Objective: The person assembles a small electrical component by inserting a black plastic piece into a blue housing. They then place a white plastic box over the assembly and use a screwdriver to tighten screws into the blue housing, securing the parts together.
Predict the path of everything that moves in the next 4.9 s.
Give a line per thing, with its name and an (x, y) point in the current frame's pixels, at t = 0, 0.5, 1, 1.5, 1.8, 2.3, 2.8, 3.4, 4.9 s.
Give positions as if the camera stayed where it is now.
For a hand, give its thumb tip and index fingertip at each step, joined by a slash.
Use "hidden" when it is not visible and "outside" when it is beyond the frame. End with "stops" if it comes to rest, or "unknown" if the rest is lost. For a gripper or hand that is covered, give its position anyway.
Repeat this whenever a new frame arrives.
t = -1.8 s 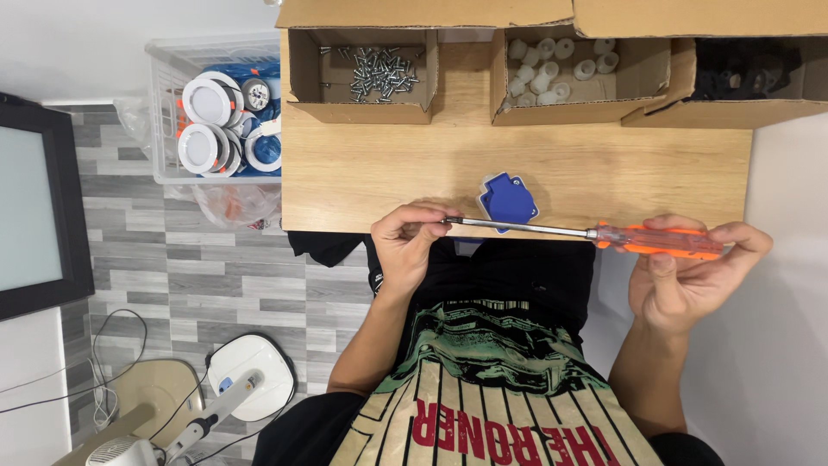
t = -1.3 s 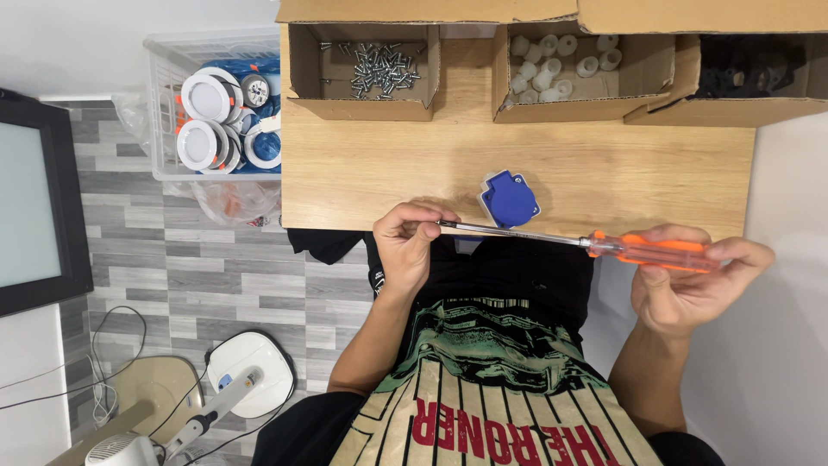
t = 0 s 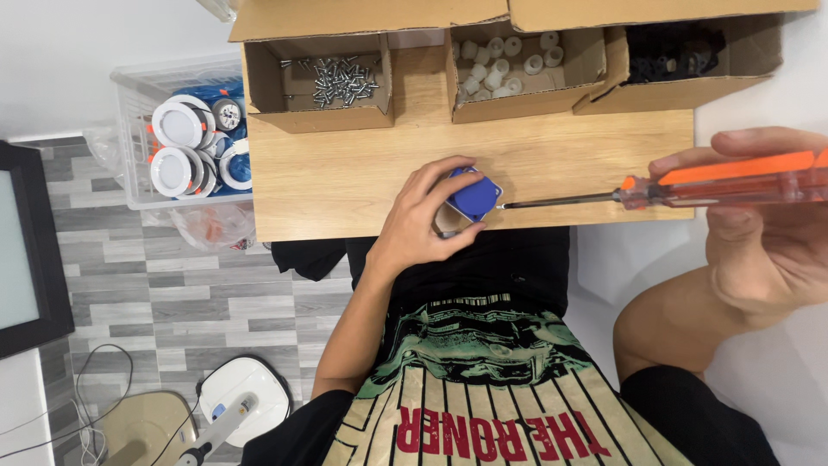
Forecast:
orange-handled screwdriver: (653, 192) (630, 176) (604, 162) (606, 162) (599, 164) (599, 169) (600, 169) (593, 179) (592, 195)
small silver screw: (499, 207) (510, 200) (513, 196) (515, 196) (515, 197) (515, 198) (515, 199) (514, 199) hidden
left hand: (484, 224)/(479, 177) (504, 225)/(482, 173) (498, 242)/(487, 175) (486, 236)/(487, 175) stops
right hand: (733, 197)/(747, 154) (672, 191)/(761, 125) (595, 159)/(671, 100) (607, 182)/(676, 79) (560, 179)/(641, 96) (611, 185)/(662, 96) (556, 174)/(642, 105) (570, 202)/(640, 113) (597, 208)/(600, 160)

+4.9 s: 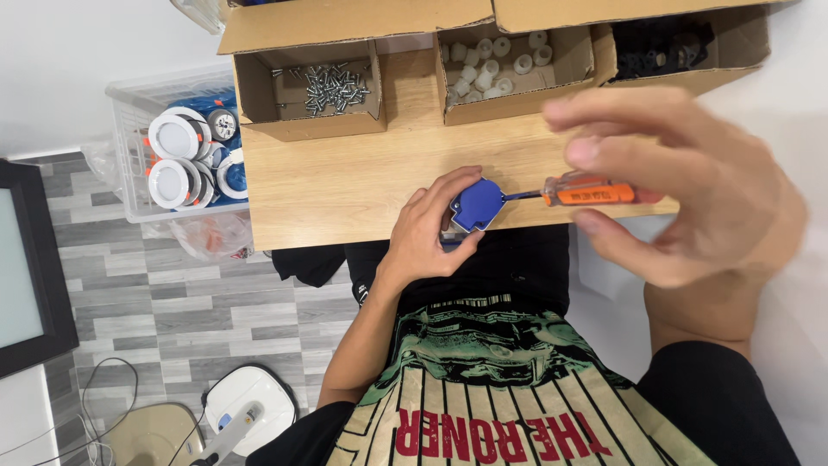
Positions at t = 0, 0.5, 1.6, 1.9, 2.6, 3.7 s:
right hand: (582, 203)/(579, 154) (535, 211)/(574, 121) (584, 199)/(585, 125) (575, 195)/(583, 135) (588, 211)/(553, 164) (534, 194)/(568, 148)

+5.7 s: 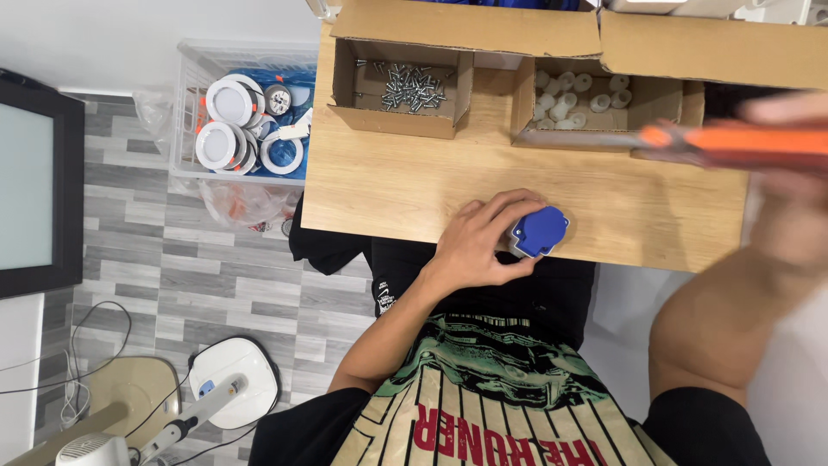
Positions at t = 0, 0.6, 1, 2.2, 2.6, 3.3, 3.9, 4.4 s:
orange-handled screwdriver: (699, 142) (486, 78) (523, 97) (570, 137) (620, 169) (598, 233) (605, 250) (608, 272)
small silver screw: hidden hidden (429, 67) (459, 100) (460, 126) (459, 216) (466, 227) (473, 249)
left hand: (538, 261)/(542, 205) (538, 259)/(543, 203) (540, 259)/(544, 203) (544, 259)/(548, 203) (502, 240)/(495, 190) (461, 220)/(460, 213) (469, 231)/(464, 226) (478, 260)/(474, 251)
right hand: (767, 163)/(773, 113) (498, 92)/(513, 75) (543, 121)/(576, 107) (610, 158)/(651, 155) (676, 194)/(713, 190) (653, 249)/(682, 243) (663, 272)/(699, 261) (667, 289)/(705, 280)

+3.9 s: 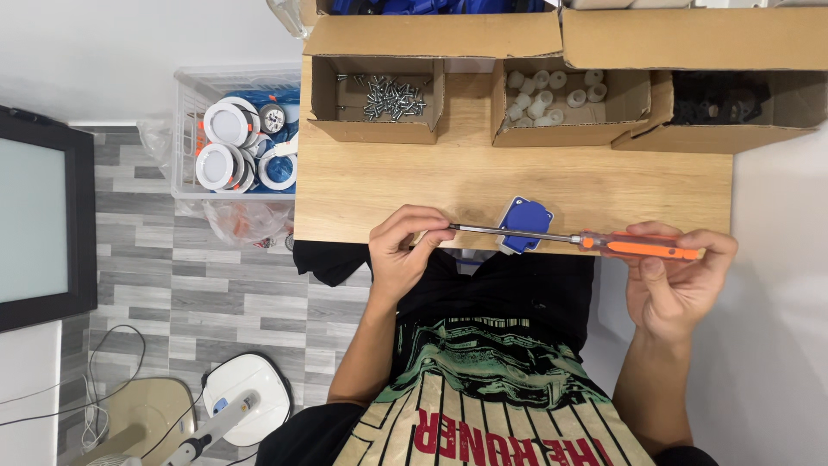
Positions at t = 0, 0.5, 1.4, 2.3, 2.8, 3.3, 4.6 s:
orange-handled screwdriver: (593, 241) (596, 263) (679, 309) (654, 265) (626, 259) (627, 260) (634, 278)
small silver screw: (449, 227) (457, 248) (496, 288) (537, 242) (543, 238) stops
left hand: (453, 231)/(447, 226) (463, 258)/(458, 250) (512, 308)/(500, 276) (527, 257)/(536, 211) stops
right hand: (651, 259)/(686, 246) (656, 276)/(693, 265) (779, 341)/(785, 296) (712, 298)/(681, 240) (594, 284)/(693, 252) (653, 292)/(696, 247) (646, 309)/(672, 271)

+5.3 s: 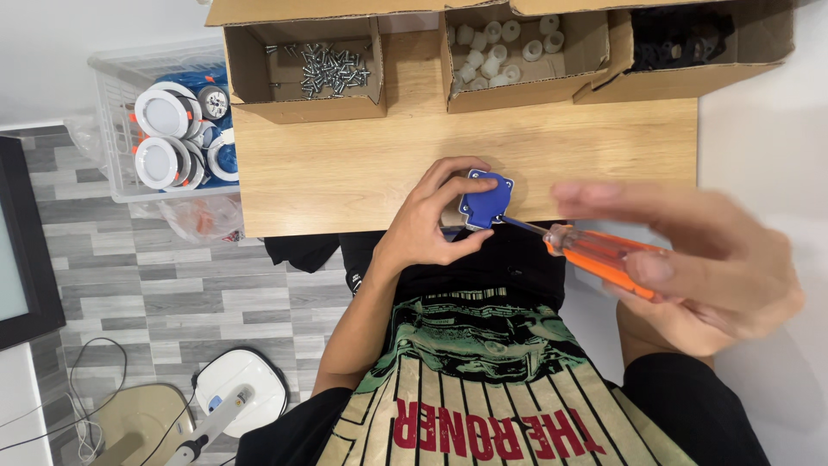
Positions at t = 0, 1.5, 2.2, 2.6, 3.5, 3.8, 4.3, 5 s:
orange-handled screwdriver: (582, 246) (570, 239) (567, 231) (572, 223) (561, 225) stops
right hand: (612, 261)/(612, 250) (522, 242)/(583, 227) (548, 250)/(602, 224) (575, 245)/(598, 204) (497, 252)/(579, 201) (581, 231)/(596, 195) (511, 246)/(583, 193) (563, 239)/(605, 199)

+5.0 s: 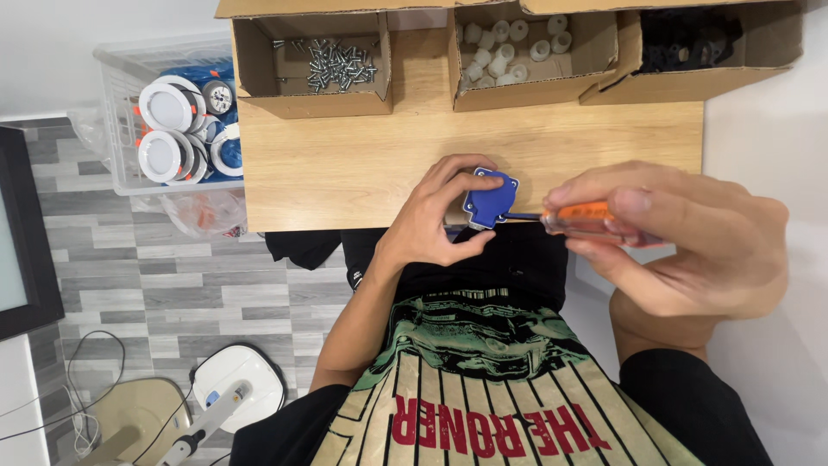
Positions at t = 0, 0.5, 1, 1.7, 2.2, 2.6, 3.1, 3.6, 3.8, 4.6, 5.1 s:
orange-handled screwdriver: (576, 220) (579, 213) (575, 223) (564, 231) (558, 203) (576, 179) (572, 191) (580, 151) (570, 155) (571, 152) (592, 155)
blue socket housing with white box: (490, 198) (491, 199) (490, 199) (491, 199) (484, 191) (482, 190) (481, 192) (481, 196) (481, 197) (477, 194) (488, 165)
left hand: (494, 233)/(498, 183) (494, 231)/(499, 183) (491, 229)/(499, 183) (496, 228)/(499, 183) (510, 222)/(479, 174) (510, 223)/(477, 172) (502, 219)/(480, 176) (502, 223)/(484, 174) (498, 226)/(482, 167) (501, 218)/(480, 156) (484, 190)/(484, 147)
right hand: (573, 236)/(620, 194) (575, 241)/(617, 183) (536, 244)/(616, 201) (537, 254)/(598, 222) (527, 209)/(605, 184) (526, 188)/(596, 106) (530, 197)/(540, 163) (549, 162)/(570, 126) (549, 161)/(558, 138) (538, 160)/(551, 130) (521, 156)/(523, 112)

